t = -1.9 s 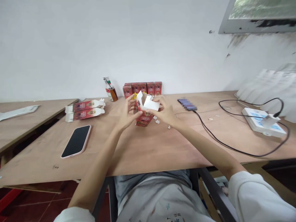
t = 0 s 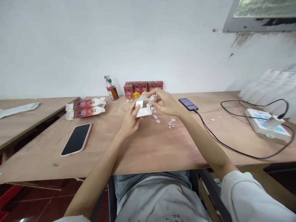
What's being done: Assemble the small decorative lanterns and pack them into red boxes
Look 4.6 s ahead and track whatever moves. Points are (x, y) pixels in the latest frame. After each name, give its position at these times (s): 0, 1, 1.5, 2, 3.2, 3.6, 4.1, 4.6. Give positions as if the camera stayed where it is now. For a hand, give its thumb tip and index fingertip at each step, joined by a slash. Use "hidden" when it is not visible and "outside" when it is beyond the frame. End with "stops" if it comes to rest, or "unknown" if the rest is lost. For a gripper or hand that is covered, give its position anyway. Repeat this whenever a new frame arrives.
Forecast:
red cardboard lantern box: (143, 110) (141, 123) (138, 124) (138, 124) (148, 118) (149, 121) (151, 124) (151, 123)
left hand: (143, 119)/(140, 106) (154, 126)/(153, 117) (151, 124)/(152, 118) (153, 127)/(155, 121) (160, 141)/(162, 131) (152, 124)/(142, 108) (154, 127)/(145, 109) (155, 128)/(143, 111)
right hand: (153, 102)/(148, 99) (155, 117)/(156, 115) (160, 120)/(155, 117) (156, 125)/(156, 121) (160, 120)/(155, 111) (148, 136)/(155, 114) (153, 130)/(156, 112) (153, 128)/(158, 113)

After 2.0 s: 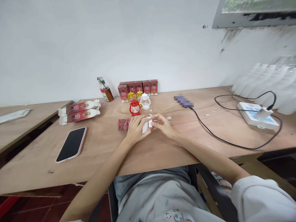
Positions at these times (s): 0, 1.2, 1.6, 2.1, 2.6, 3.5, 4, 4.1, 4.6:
red mini lantern: (135, 108) (135, 108) (135, 108) (135, 108) (135, 108) (133, 109) (146, 93) (140, 99) (142, 102)
red cardboard lantern box: (134, 125) (144, 117) (145, 121) (147, 123) (147, 123) (114, 111) (139, 120) (145, 124) (147, 124)
left hand: (149, 127)/(151, 120) (157, 140)/(158, 130) (148, 123)/(137, 108) (151, 127)/(140, 109) (151, 127)/(139, 111) (122, 112)/(103, 106) (143, 123)/(130, 110) (148, 125)/(138, 113) (150, 128)/(139, 113)
right hand: (151, 124)/(152, 120) (155, 119)/(150, 111) (145, 136)/(150, 113) (149, 130)/(151, 111) (149, 127)/(154, 112) (134, 112)/(131, 101) (146, 90)/(153, 77) (143, 91)/(144, 80) (142, 104)/(143, 86)

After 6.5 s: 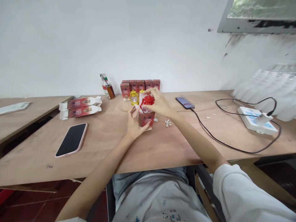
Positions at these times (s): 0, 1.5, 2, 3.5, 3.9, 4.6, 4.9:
red mini lantern: (148, 105) (153, 108) (153, 104) (153, 103) (158, 107) (156, 110) (154, 112)
right hand: (144, 105)/(143, 96) (145, 103)/(148, 99) (149, 94)/(148, 95) (149, 104)/(143, 94) (154, 109)/(147, 102) (153, 116)/(148, 113) (153, 116)/(148, 113)

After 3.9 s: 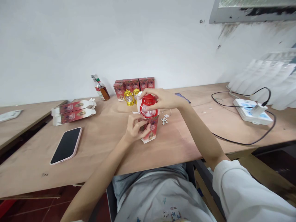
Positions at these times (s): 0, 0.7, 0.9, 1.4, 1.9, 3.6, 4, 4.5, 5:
red mini lantern: (149, 107) (148, 110) (146, 111) (146, 116) (145, 118) hidden hidden hidden hidden
red cardboard lantern box: (149, 128) (148, 128) (148, 125) (147, 123) (146, 123) (143, 120) (130, 71) (126, 83) (128, 87)
left hand: (149, 124)/(146, 123) (148, 123)/(145, 122) (149, 123)/(145, 118) (149, 123)/(139, 107) (147, 123)/(143, 108) (148, 131)/(143, 114) (137, 122)/(135, 116) stops
right hand: (147, 108)/(140, 102) (147, 116)/(142, 112) (147, 116)/(142, 113) (148, 111)/(142, 114) (149, 109)/(139, 96) (145, 123)/(137, 107) (132, 79)/(131, 61) (130, 87)/(125, 78) (130, 86)/(128, 85)

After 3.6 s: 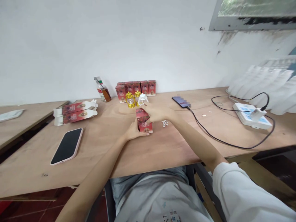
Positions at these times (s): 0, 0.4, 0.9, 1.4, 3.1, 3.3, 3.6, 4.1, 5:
red cardboard lantern box: (144, 121) (132, 74) (128, 86) (130, 89) hidden hidden hidden hidden hidden
white mini lantern: (143, 101) (143, 101) (143, 101) (143, 101) hidden (127, 105) (130, 115) (136, 120) (144, 125)
silver button battery: hidden hidden hidden hidden hidden hidden hidden (158, 123) (149, 127)
left hand: (149, 133)/(144, 116) (138, 123)/(136, 118) stops
right hand: (146, 124)/(139, 109) (134, 82)/(134, 64) (132, 89)/(128, 80) (131, 88)/(130, 87) (157, 132)/(156, 122) (153, 129)/(152, 120) (151, 118)/(151, 112) (158, 124)/(158, 122) (151, 129)/(150, 129)

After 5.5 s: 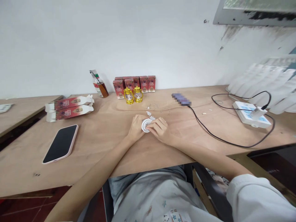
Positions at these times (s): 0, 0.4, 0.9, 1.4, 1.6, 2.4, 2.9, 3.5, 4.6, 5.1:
white mini lantern: (146, 125) (144, 122) (141, 120) (142, 121) (145, 123) (140, 118) (143, 120) (147, 123) (142, 119) (145, 121)
silver button battery: (147, 126) (144, 124) (140, 121) (142, 121) hidden hidden hidden hidden hidden hidden
silver button battery: hidden hidden (155, 123) (151, 121) (147, 123) hidden hidden hidden hidden hidden
silver button battery: hidden hidden hidden hidden hidden (158, 119) (156, 120) (148, 123) hidden hidden
left hand: (150, 125)/(148, 121) (147, 124)/(144, 118) (142, 122)/(140, 116) (145, 122)/(142, 117) (149, 123)/(146, 119) (144, 120)/(140, 115) (145, 121)/(142, 116) (150, 123)/(148, 119) (146, 121)/(142, 116) (147, 123)/(145, 117)
right hand: (147, 128)/(147, 128) (157, 118)/(154, 118) (154, 123)/(155, 124) (153, 122)/(151, 123) (150, 124)/(149, 125) (159, 120)/(159, 120) (155, 119)/(156, 120) (150, 124)/(149, 126) (153, 119)/(152, 119) (153, 119)/(156, 119)

